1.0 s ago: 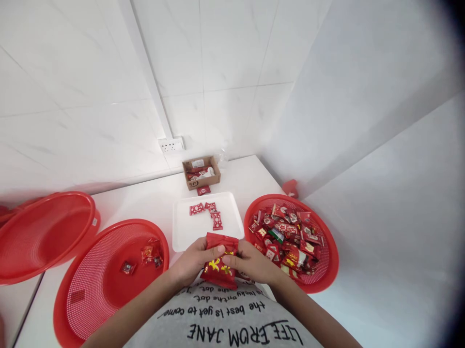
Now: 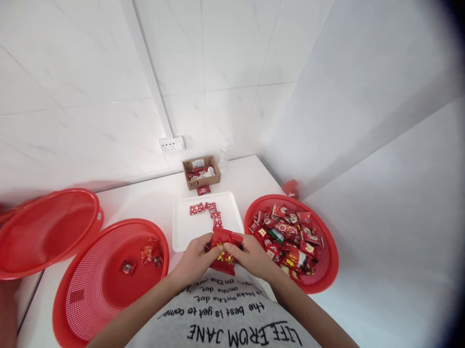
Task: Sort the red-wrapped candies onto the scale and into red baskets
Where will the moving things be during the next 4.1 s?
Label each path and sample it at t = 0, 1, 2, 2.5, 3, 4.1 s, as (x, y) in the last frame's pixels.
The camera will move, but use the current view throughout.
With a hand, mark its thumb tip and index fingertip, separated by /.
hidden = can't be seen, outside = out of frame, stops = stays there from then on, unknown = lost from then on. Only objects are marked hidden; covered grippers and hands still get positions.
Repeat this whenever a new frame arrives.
large red packet with yellow characters: (225, 251) (227, 262) (200, 226) (196, 227) (196, 227) (204, 224)
dark red candy packet with white emblem: hidden hidden (236, 261) (225, 268) (210, 267) (241, 239)
left hand: (224, 246)/(225, 248) (230, 259)/(236, 250) (201, 228)/(199, 228) (209, 249)/(209, 250) (210, 262)/(206, 258) (214, 234)/(211, 218)
right hand: (225, 244)/(226, 252) (224, 247)/(220, 250) (230, 240)/(228, 243) (221, 249)/(220, 249) (206, 268)/(210, 251) (242, 241)/(239, 236)

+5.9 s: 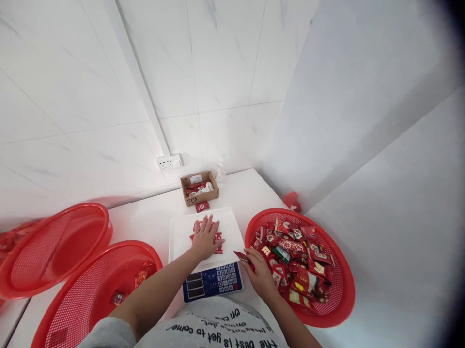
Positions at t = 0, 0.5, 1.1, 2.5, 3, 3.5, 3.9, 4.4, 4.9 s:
smaller red plastic basket: (54, 248) (54, 248) (54, 248) (53, 244) (72, 237) (89, 230) (135, 217) (141, 216) (141, 216)
left hand: (222, 240)/(219, 223) (219, 237)/(215, 222) (163, 273)/(154, 257) (106, 235)/(96, 232) unknown

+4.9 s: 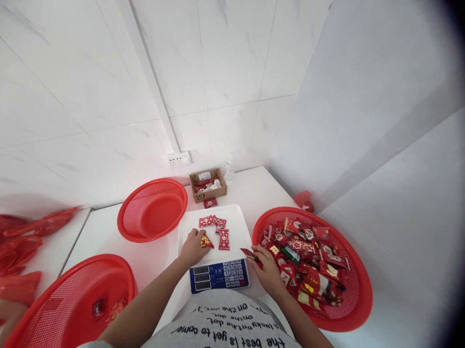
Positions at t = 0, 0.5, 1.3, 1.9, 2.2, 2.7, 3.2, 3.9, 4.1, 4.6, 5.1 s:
large red packet with yellow characters: (206, 242) (171, 219) (171, 219) hidden hidden hidden hidden hidden hidden hidden hidden
dark red candy packet with white emblem: (248, 254) (248, 254) (249, 253) (249, 255) (231, 247) (206, 235) stops
bunch of red and white patterned candies: (217, 228) (217, 228) (222, 232) (189, 223) (169, 217) stops
left hand: (208, 246)/(206, 232) (208, 219)/(202, 209) (222, 235)/(222, 228) (181, 212)/(170, 203) (233, 274)/(239, 265) (208, 238)/(203, 228) (207, 248)/(202, 233) (210, 254)/(206, 241) (211, 254)/(207, 241) (209, 256)/(209, 246) (221, 260)/(219, 253)
right hand: (250, 258)/(249, 257) (250, 258)/(248, 256) (250, 258)/(249, 256) (250, 259)/(248, 257) (236, 271)/(232, 268) (271, 258)/(268, 250) (269, 258)/(267, 238) (266, 266)/(261, 253) (267, 267)/(260, 253) (268, 260)/(266, 258) (275, 237)/(275, 234)

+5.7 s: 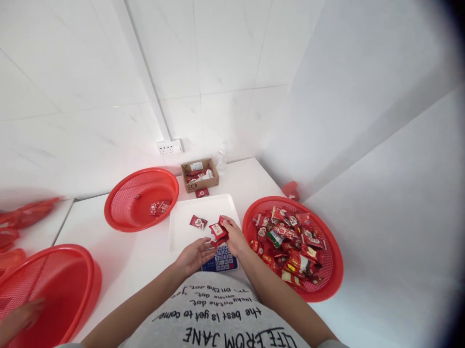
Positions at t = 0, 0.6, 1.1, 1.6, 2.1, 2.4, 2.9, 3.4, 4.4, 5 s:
red candy packet with white label: (217, 230) (209, 227) (206, 222) (205, 218) (207, 218) (207, 218) (207, 218) (207, 218) (207, 218) (213, 218)
red candy packet with long white label: (220, 238) (218, 236) (220, 236) (212, 234) (214, 236) (214, 236) (214, 236) (214, 236) (218, 231) (197, 237)
left hand: (207, 238)/(210, 239) (213, 245)/(212, 241) (213, 251)/(214, 232) (207, 234)/(205, 220) (210, 239)/(210, 225) (208, 252)/(209, 240) (210, 252)/(212, 243) (209, 253)/(212, 245) (219, 251)/(223, 232) (217, 218)/(210, 207)
right hand: (222, 219)/(222, 217) (231, 217)/(230, 212) (225, 222)/(229, 211) (218, 245)/(210, 237) (257, 228)/(260, 217) (250, 229)/(256, 216) (248, 232)/(246, 226) (255, 229)/(252, 231) (245, 234)/(244, 230) (245, 236)/(244, 231)

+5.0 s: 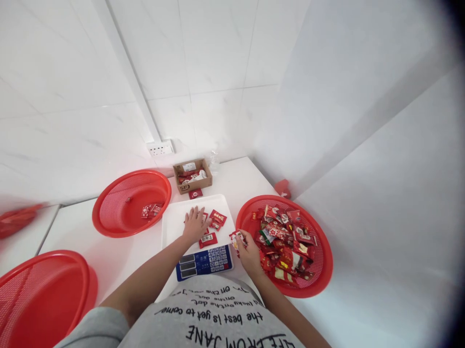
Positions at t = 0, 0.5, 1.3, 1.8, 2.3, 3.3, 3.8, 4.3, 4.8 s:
dark red candy packet with white emblem: (191, 220) (193, 220) (181, 216) (181, 216) (181, 216) (181, 216) (181, 216) (181, 216) (183, 210)
smaller red plastic basket: (132, 203) (132, 203) (132, 204) (81, 218) (69, 222) stops
large red mesh basket: (38, 302) (38, 302) (38, 302) (38, 302) (28, 322) (83, 276) stops
red candy packet with white label: (206, 219) (201, 220) (183, 220) (183, 220) (183, 220) (183, 220) (183, 220) (183, 220) (195, 213)
red candy packet with long white label: (208, 240) (208, 240) (208, 240) (208, 240) (208, 240) (188, 235) (141, 230) (117, 274) (117, 274)
red candy packet with pale lettering: (218, 218) (218, 220) (204, 223) stops
left hand: (210, 219)/(204, 208) (220, 233)/(219, 218) (139, 233)/(138, 227) (93, 245)/(83, 243) (124, 264)/(104, 255) (193, 236)/(195, 228) (144, 232)/(147, 226) (169, 241)/(163, 225) (207, 234)/(206, 212)

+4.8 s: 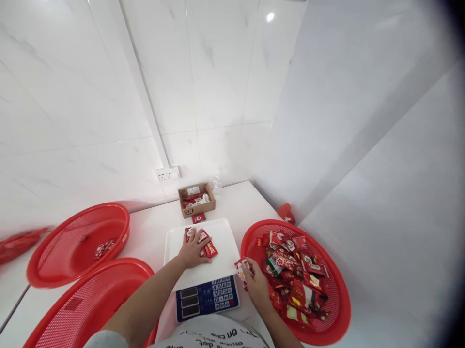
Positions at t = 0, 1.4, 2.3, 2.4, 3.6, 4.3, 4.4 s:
red candy packet with white label: (203, 237) hidden hidden (131, 291) stops
red candy packet with pale lettering: (209, 249) hidden hidden hidden (141, 296) stops
white and red floral candy packet: (243, 271) (243, 271) (243, 273) (236, 273) (216, 291) (190, 250) (190, 250)
left hand: (211, 263)/(210, 238) (138, 278)/(138, 270) unknown
right hand: (244, 264)/(243, 260) (243, 264)/(242, 260) (243, 264)/(242, 260) (235, 269)/(233, 261) (225, 280)/(222, 295) (252, 266)/(255, 252) (250, 262)/(252, 251)

